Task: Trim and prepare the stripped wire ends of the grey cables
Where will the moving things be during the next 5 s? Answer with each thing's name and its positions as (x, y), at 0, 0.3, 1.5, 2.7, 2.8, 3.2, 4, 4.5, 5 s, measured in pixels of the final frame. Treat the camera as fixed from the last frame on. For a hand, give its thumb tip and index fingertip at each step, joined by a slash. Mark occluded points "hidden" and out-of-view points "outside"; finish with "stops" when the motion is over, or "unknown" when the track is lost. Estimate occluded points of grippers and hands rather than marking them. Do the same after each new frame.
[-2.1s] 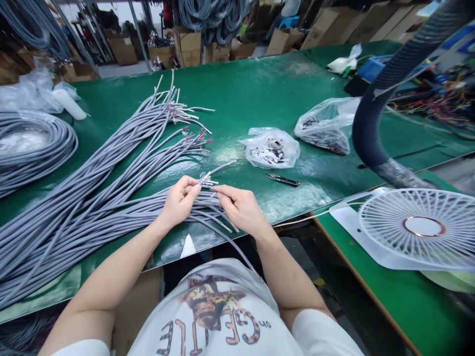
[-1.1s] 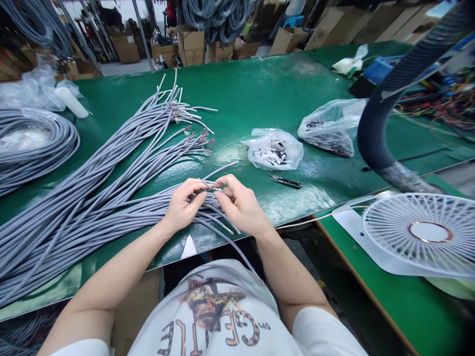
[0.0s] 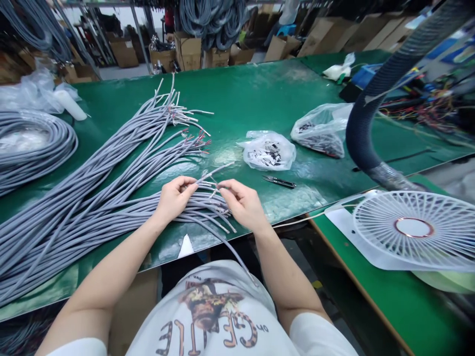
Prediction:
grey cable with stripped end: (198, 184) (195, 184) (197, 183) (201, 189) (200, 191) stops
left hand: (196, 185)/(197, 184) (193, 181)/(194, 187) (192, 181)/(194, 188) (201, 191)/(203, 191) (202, 193)/(204, 191) (204, 194)/(205, 195) (205, 197)/(207, 197) (204, 196)/(206, 198) (203, 196)/(203, 196)
right hand: (223, 188)/(217, 188) (216, 195)/(209, 194) (210, 192)/(204, 192) (230, 194)/(222, 193) (230, 194)/(223, 196) (228, 196)/(222, 199) (230, 196)/(223, 200) (224, 196)/(221, 200) (221, 197)/(222, 202)

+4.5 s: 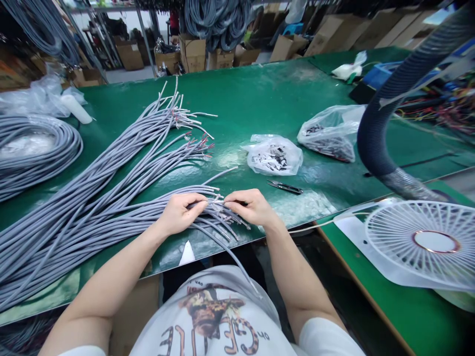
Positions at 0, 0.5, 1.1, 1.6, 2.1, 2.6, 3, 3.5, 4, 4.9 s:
left hand: (206, 203)/(208, 205) (205, 204)/(204, 203) (203, 203)/(216, 196) (203, 202)/(212, 192) (204, 205)/(212, 191) (203, 210)/(212, 192) (204, 211)/(213, 193) (204, 211)/(212, 191) (205, 212)/(214, 208) (205, 209)/(213, 203)
right hand: (227, 203)/(223, 207) (223, 204)/(224, 210) (221, 207)/(223, 212) (217, 208)/(209, 201) (238, 200)/(228, 201) (238, 208)/(228, 206) (235, 209)/(225, 209) (227, 209)/(221, 209) (223, 203)/(216, 206) (218, 209)/(210, 201)

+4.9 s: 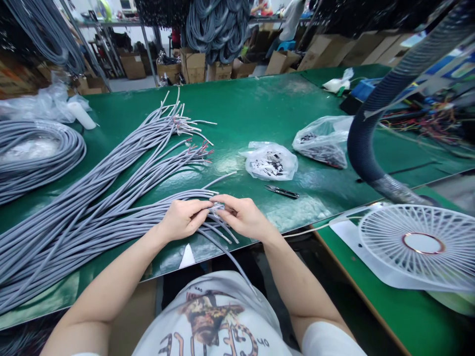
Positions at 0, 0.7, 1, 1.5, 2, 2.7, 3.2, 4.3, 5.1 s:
thin black pick tool: hidden hidden (257, 176) (222, 178) (218, 164) (217, 166) (220, 166) (236, 178) hidden
grey cable with stripped end: (210, 206) (204, 185) (204, 189) (195, 185) (193, 169) stops
left hand: (206, 212)/(214, 206) (204, 187)/(210, 181) (204, 189)/(209, 170) (196, 181)/(199, 166) (200, 172)/(196, 158) (192, 167)/(195, 163) (191, 168)/(193, 158) (193, 168)/(196, 168) (195, 167)/(196, 166)
right hand: (219, 211)/(211, 204) (215, 198)/(209, 203) (228, 180)/(221, 180) (198, 182)/(199, 189) (197, 169)/(198, 163) (192, 172)/(194, 180) (196, 173)/(195, 166) (219, 170)/(221, 183) (208, 181)/(198, 181)

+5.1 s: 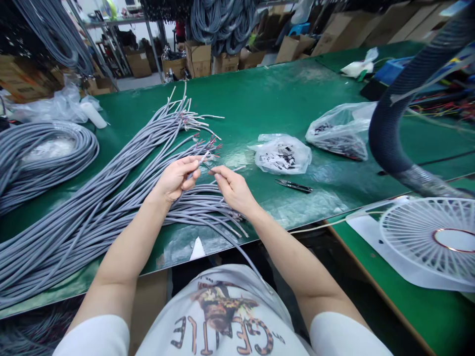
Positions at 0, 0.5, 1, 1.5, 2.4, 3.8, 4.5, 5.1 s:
black thread snips: (295, 186) (295, 186) (295, 186) (295, 186) (295, 186) (250, 198) (242, 200) (274, 178)
thin black pick tool: hidden hidden hidden (234, 164) (246, 181) (261, 191) stops
grey cable with stripped end: (200, 162) (204, 166) (212, 172) (211, 173) (206, 173) (222, 193) stops
left hand: (203, 161)/(204, 161) (207, 166)/(207, 165) (212, 174)/(216, 174) (207, 175)/(211, 169) (207, 173)/(209, 177) (228, 186)/(221, 199) (228, 186)/(219, 200) (232, 190)/(223, 203)
right hand: (216, 175)/(206, 176) (213, 172)/(207, 175) (216, 182)/(207, 185) (224, 166)/(224, 177) (248, 184)/(245, 187) (244, 199)/(237, 203) (235, 199)/(229, 202) (261, 178)/(256, 179)

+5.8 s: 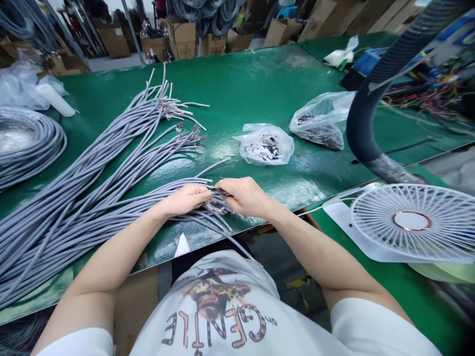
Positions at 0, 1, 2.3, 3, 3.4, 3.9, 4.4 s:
black thread snips: (220, 191) (226, 190) (220, 170) (222, 162) (238, 154) (227, 190) (226, 210)
grey cable with stripped end: (209, 193) (210, 193) (205, 192) (204, 188) (205, 191) (205, 184) (202, 203)
left hand: (219, 195)/(206, 204) (213, 197)/(204, 204) (207, 198)/(207, 200) (204, 189)/(207, 188) (207, 195)/(206, 194) (205, 188)/(207, 187) (201, 198)/(195, 205)
right hand: (224, 194)/(218, 196) (219, 193)/(222, 201) (208, 184)/(213, 186) (207, 172)/(211, 178) (221, 158)/(225, 166) (213, 189)/(215, 197) (213, 211)/(210, 212)

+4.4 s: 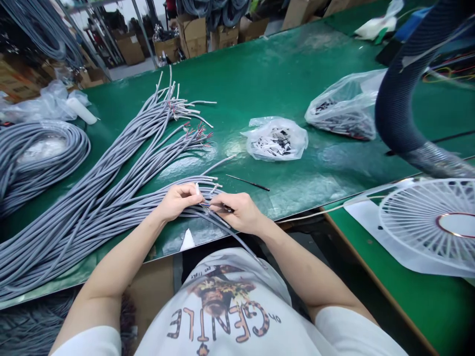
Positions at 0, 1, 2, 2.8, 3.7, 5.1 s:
black thread snips: (226, 208) hidden hidden hidden (261, 190) (221, 181)
grey cable with stripped end: (203, 201) (202, 209) (202, 210) (209, 206) (203, 214) (186, 188)
left hand: (202, 196)/(198, 202) (204, 203)/(198, 209) (204, 202)/(197, 208) (210, 206)/(209, 206) (203, 217)/(204, 216) (182, 186)/(184, 192)
right hand: (214, 209)/(211, 209) (211, 211)/(203, 215) (207, 212)/(205, 217) (222, 173)/(225, 178) (244, 189)/(237, 190) (198, 188)/(199, 184)

